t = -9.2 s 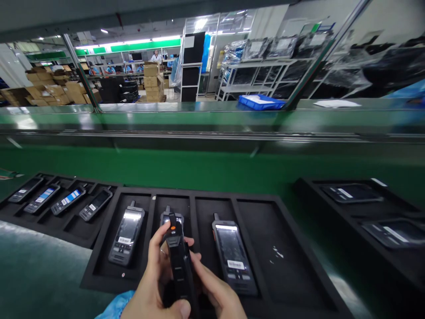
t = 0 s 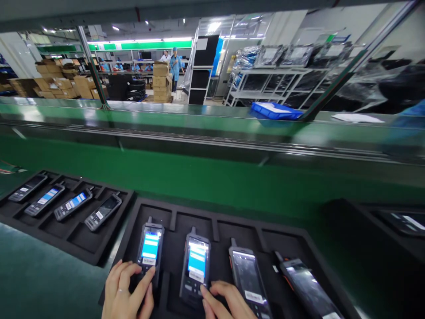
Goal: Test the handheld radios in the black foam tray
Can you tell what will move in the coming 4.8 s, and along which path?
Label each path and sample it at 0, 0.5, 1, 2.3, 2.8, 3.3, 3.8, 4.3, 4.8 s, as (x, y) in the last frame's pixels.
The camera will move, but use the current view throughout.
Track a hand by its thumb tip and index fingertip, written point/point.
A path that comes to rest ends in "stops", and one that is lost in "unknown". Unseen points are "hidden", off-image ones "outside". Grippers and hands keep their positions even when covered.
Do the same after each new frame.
black handheld radio: (310, 291) (310, 291) (310, 291) (310, 291) (310, 291) (310, 291) (324, 311) (328, 314) (323, 315)
left hand: (141, 276)/(153, 269) (141, 278)/(152, 269) (143, 266)/(140, 244) (141, 262)/(150, 253) (141, 261)/(151, 247) (142, 260)/(151, 245) outside outside outside

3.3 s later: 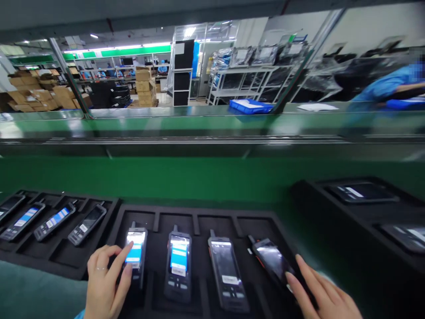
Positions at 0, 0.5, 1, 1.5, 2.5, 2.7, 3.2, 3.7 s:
black handheld radio: (275, 265) (284, 279) (286, 281) (283, 282) (280, 279) stops
left hand: (125, 265)/(133, 248) outside/(240, 297) (235, 317)/(241, 299) (238, 316)/(241, 298) (233, 315)/(239, 296) (227, 290)/(228, 263) (221, 274)/(226, 256) (220, 273)/(225, 258)

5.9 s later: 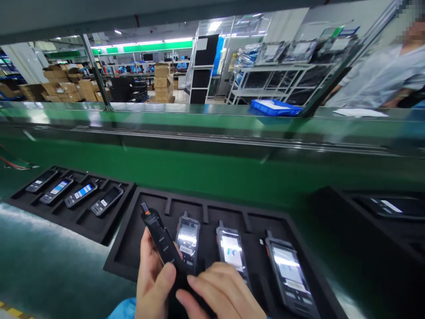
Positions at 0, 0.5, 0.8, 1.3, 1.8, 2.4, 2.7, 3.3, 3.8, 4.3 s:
black handheld radio: (165, 248) (172, 251) (172, 249) (169, 256) (170, 256) (174, 258) (173, 258) (141, 233) (143, 238) (143, 238)
left hand: (168, 260)/(157, 231) (167, 262)/(162, 234) (167, 259)/(165, 232) (171, 274)/(156, 224) (180, 274)/(142, 216) (180, 277)/(156, 217) (173, 286)/(150, 216) (163, 235)/(157, 208) (187, 237)/(161, 205) (188, 241)/(167, 211)

